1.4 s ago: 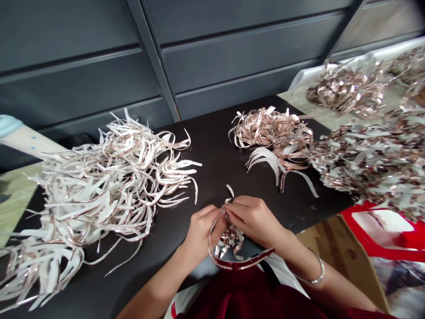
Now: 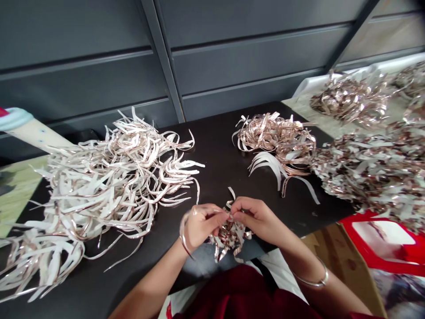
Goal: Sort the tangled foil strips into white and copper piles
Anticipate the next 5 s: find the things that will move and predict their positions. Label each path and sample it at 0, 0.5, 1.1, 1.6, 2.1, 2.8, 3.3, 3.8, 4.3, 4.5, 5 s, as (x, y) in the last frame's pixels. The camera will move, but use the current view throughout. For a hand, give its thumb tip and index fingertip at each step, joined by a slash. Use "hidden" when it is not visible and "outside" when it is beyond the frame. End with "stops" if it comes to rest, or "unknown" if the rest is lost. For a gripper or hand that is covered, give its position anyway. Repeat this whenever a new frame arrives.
small bunch of copper and white foil strips: (230, 236) (232, 241) (235, 233) (236, 233) (231, 237) (232, 238) (232, 234) (232, 233) (238, 237) (241, 239) (234, 234)
left hand: (230, 214)/(228, 223) (235, 227)/(225, 234) (227, 221)/(225, 231) (232, 228)/(227, 236) (233, 224)/(227, 194) (232, 221)/(222, 194) (225, 216)/(224, 211) (218, 220)/(214, 236) (230, 227)/(221, 242) (232, 232)/(228, 248) (217, 219)/(227, 213)
right hand: (232, 212)/(233, 220) (231, 225)/(236, 232) (247, 213)/(236, 216) (241, 210)/(240, 215) (232, 216)/(219, 211) (240, 215)/(229, 209) (256, 208)/(249, 202) (272, 197)/(282, 195) (228, 234)/(235, 220) (227, 232)/(236, 226) (236, 211)/(230, 200)

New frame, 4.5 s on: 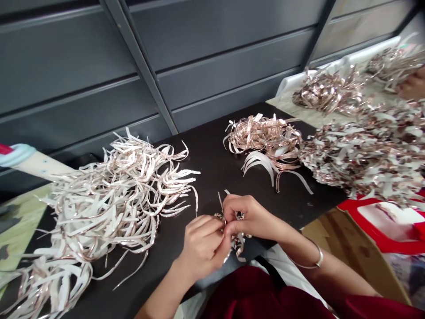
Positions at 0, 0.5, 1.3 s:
small bunch of copper and white foil strips: (236, 237) (229, 234) (227, 237)
left hand: (227, 232)/(225, 248) (213, 223)/(222, 215) (216, 212)/(221, 214)
right hand: (220, 232)/(231, 226) (229, 212)/(221, 203) (230, 213)/(215, 206)

